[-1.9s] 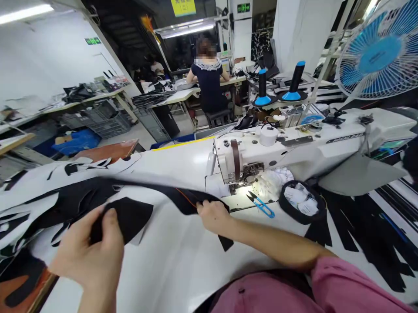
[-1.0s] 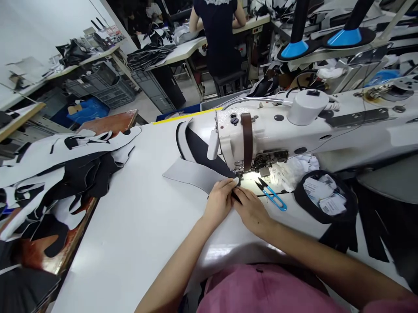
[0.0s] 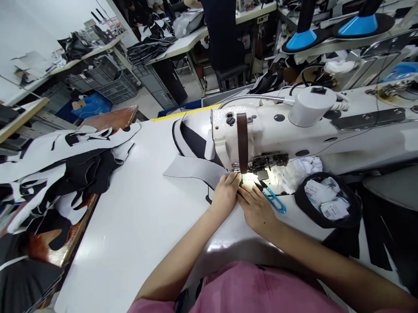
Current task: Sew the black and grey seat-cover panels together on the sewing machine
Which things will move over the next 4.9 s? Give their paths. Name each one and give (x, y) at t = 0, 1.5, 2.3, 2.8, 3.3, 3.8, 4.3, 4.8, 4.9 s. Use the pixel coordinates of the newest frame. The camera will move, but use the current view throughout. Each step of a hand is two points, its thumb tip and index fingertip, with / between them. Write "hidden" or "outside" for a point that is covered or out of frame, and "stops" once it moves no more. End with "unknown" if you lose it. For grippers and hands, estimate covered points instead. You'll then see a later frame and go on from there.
grey and black fabric strip: (199, 170) (198, 159) (191, 154) (187, 171) (183, 189) (185, 184) (188, 183) stops
black panel with orange piping: (195, 142) (199, 125) (200, 120) (196, 136) (191, 152) (193, 149) stops
small white label: hidden hidden hidden (311, 165) (234, 191) stops
left hand: (236, 185)/(242, 178) (233, 178)/(237, 182) (223, 173)/(230, 177) unknown
right hand: (245, 203)/(233, 195) (236, 196)/(231, 186) (305, 167)/(304, 164) (309, 167)/(314, 171) (245, 197)/(237, 195) (239, 192)/(235, 189) (240, 190)/(234, 183) (237, 192)/(241, 197) (237, 193)/(239, 198)

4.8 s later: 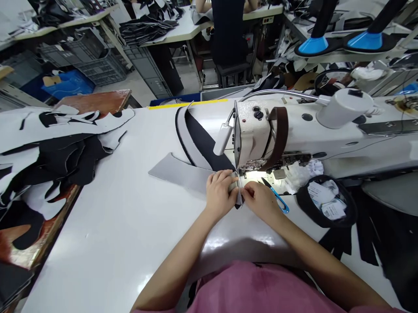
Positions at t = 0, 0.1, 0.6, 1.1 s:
grey and black fabric strip: (192, 177) (192, 177) (193, 171) (198, 165)
black panel with orange piping: (200, 140) (200, 140) (200, 138) (203, 131)
left hand: (236, 187)/(238, 180) (235, 183)/(238, 179) (237, 178)/(238, 173) (241, 173)/(241, 167)
right hand: (242, 189)/(245, 194) (242, 190)/(243, 195) (247, 197)/(241, 200) (253, 193)/(247, 196)

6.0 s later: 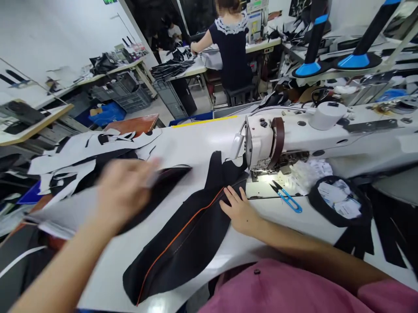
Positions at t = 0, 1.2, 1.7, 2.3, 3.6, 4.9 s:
grey and black fabric strip: (75, 213) (204, 192) (207, 190) (208, 189) (209, 181) (205, 166)
black panel with orange piping: (153, 193) (160, 185) stops
black panel with orange piping: (183, 237) (223, 242) (226, 239) (228, 237) (212, 238) (207, 215)
left hand: (171, 183)/(185, 172) (245, 186)/(254, 184) (250, 186)/(258, 184) (250, 185)/(259, 185) (250, 182)/(251, 181) (240, 170)/(245, 168)
right hand: (232, 213)/(221, 203) (248, 219)/(234, 206) (252, 217)/(238, 206) (255, 216)/(241, 206) (233, 227)/(220, 211) (321, 177)/(314, 172)

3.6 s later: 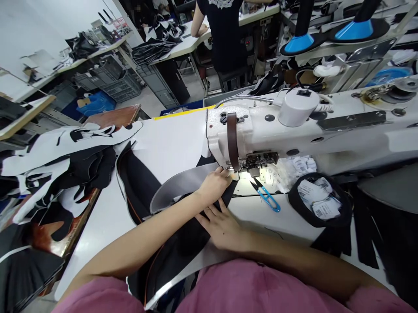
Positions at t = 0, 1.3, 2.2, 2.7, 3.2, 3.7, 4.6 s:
grey and black fabric strip: (183, 182) (181, 166) (171, 200) (167, 198) (171, 202) (172, 201) (176, 201)
black panel with orange piping: (182, 243) (182, 217) (178, 248) (174, 246) (185, 245) (186, 245) (191, 241)
small white label: hidden (301, 164) (227, 183) (224, 183) (227, 184) (227, 183) (222, 182)
left hand: (228, 181)/(230, 180) (220, 168)/(225, 166) (207, 201)/(222, 184) (217, 196)/(223, 184) (222, 191)/(223, 177) (221, 191)/(223, 175) (221, 179)/(224, 173)
right hand: (207, 230)/(194, 213) (298, 178)/(293, 172) (231, 181)/(231, 183) (230, 186)/(226, 178) (231, 188)/(226, 177) (231, 188)/(229, 179) (231, 198)/(225, 193)

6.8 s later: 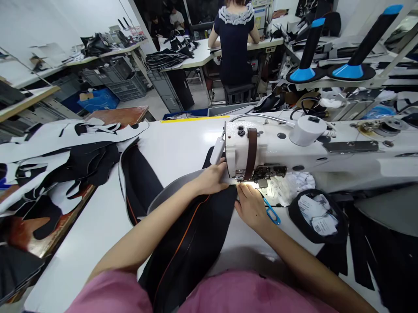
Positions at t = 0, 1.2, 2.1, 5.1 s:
grey and black fabric strip: (180, 184) (206, 196) (207, 221) hidden
black panel with orange piping: (140, 178) hidden (154, 247) hidden
black panel with orange piping: (188, 239) (148, 164) (149, 183) (160, 149)
right hand: (239, 200)/(236, 186) (192, 241)/(193, 226) (206, 258)/(204, 235) unknown

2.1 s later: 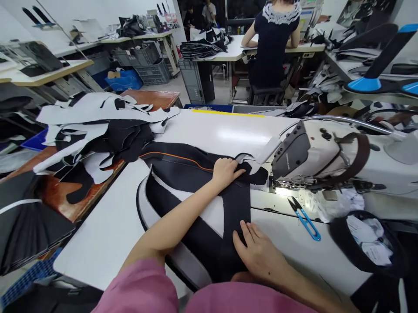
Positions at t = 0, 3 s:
black panel with orange piping: (186, 167) (214, 135)
left hand: (244, 170)/(235, 168) (226, 164)/(216, 154)

